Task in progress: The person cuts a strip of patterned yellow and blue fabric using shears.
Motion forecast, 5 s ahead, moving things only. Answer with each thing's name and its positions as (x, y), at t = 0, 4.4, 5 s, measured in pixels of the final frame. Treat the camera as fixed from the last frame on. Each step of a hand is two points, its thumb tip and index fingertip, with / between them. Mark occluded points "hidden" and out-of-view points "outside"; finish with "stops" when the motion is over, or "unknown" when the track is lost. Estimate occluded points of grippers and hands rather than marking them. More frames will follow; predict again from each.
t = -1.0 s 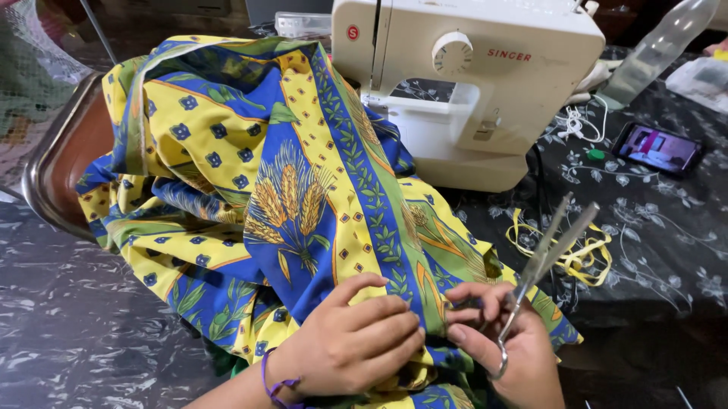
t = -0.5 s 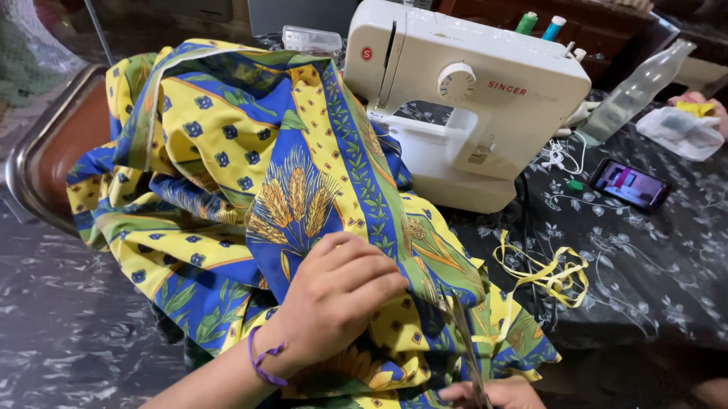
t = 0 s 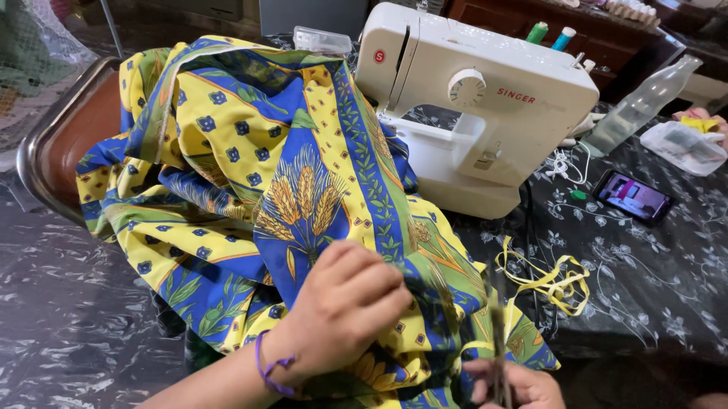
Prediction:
yellow and blue patterned fabric: (298, 218) (316, 218) (317, 222)
metal shears: (498, 341) (466, 389) (464, 391)
left hand: (405, 294)/(405, 294) (434, 395)/(435, 393) (431, 401)/(439, 400)
right hand: (475, 405)/(466, 367) outside outside/(417, 406)

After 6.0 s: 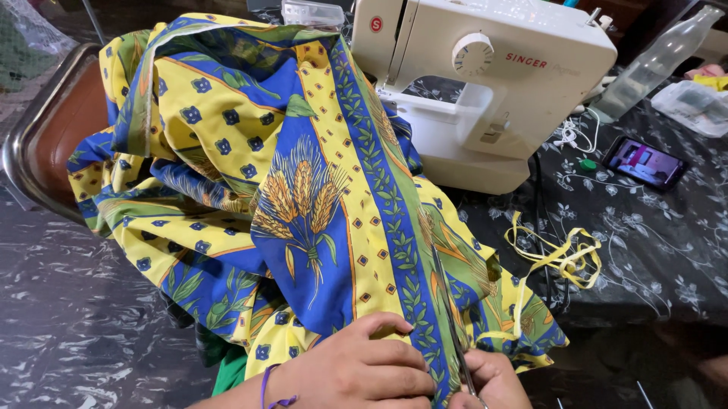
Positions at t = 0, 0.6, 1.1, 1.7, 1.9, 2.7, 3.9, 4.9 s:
metal shears: (452, 322) (451, 318) (449, 306) (444, 303) (443, 301) (444, 285) (437, 254) (430, 236)
left hand: (416, 394)/(432, 385) (417, 395)/(426, 391) (419, 403)/(434, 398) (410, 403)/(428, 394) (411, 404)/(429, 396) outside/(419, 405) (407, 399)/(420, 389) (411, 402)/(414, 395)
right hand: (442, 390)/(434, 379) (439, 395)/(431, 378) (453, 385)/(423, 354) (431, 361)/(447, 358) (428, 360)/(452, 358) (435, 338)/(427, 333) (430, 301)/(448, 308) (417, 284)/(409, 277)

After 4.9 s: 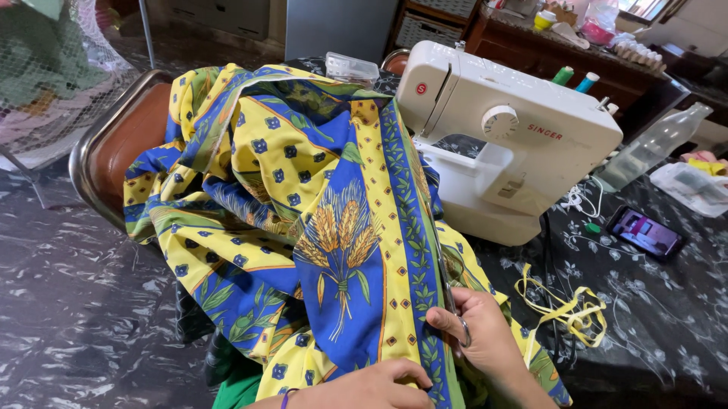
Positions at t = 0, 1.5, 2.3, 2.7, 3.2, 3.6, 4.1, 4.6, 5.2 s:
yellow and blue patterned fabric: (336, 243) (338, 249) (336, 246) (335, 244) (335, 245) (336, 244) (336, 245) (358, 240) (347, 252)
metal shears: (442, 270) (435, 243) (436, 222) (432, 213) (429, 211) (427, 212) (426, 219) (418, 272) (388, 314)
left hand: outside outside (416, 388)/(428, 388) (412, 386)/(426, 385) (414, 384)/(426, 383) (411, 383)/(425, 382) (413, 379)/(422, 380) (427, 376)/(427, 362) (403, 223)/(391, 232)
right hand: (428, 313)/(419, 308) (420, 280)/(421, 288) (429, 255)/(451, 273) (419, 234)/(441, 255) (417, 233)/(432, 251) (411, 239)/(402, 235) (409, 248)/(401, 246) (394, 316)/(412, 310) (402, 355)/(411, 354)

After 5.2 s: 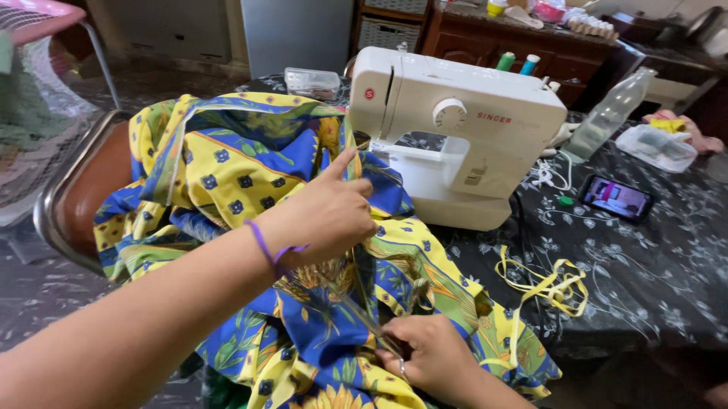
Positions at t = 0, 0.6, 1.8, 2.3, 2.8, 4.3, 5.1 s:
yellow and blue patterned fabric: (309, 261) (311, 262) (292, 224) (312, 244) (311, 254) (297, 251) (299, 255)
metal shears: (362, 315) (457, 325) (485, 251) (489, 284) (504, 276) hidden (464, 367)
left hand: (359, 225)/(349, 235) (349, 167)/(337, 160) unknown
right hand: (380, 352)/(388, 350) (428, 363)/(449, 351) (448, 315)/(477, 305) (440, 325)/(469, 319) (451, 321)/(473, 317) unknown

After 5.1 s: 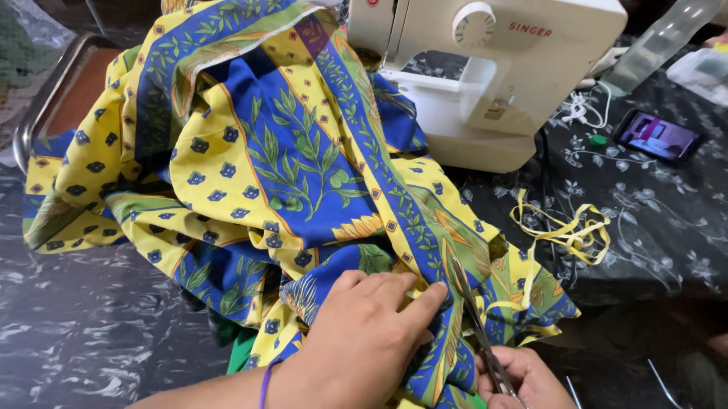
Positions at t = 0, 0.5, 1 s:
left hand: (427, 322)/(443, 288) (410, 330)/(462, 283) (432, 323)/(446, 295)
right hand: (483, 399)/(467, 383) (481, 402)/(484, 395) (468, 402)/(475, 393)

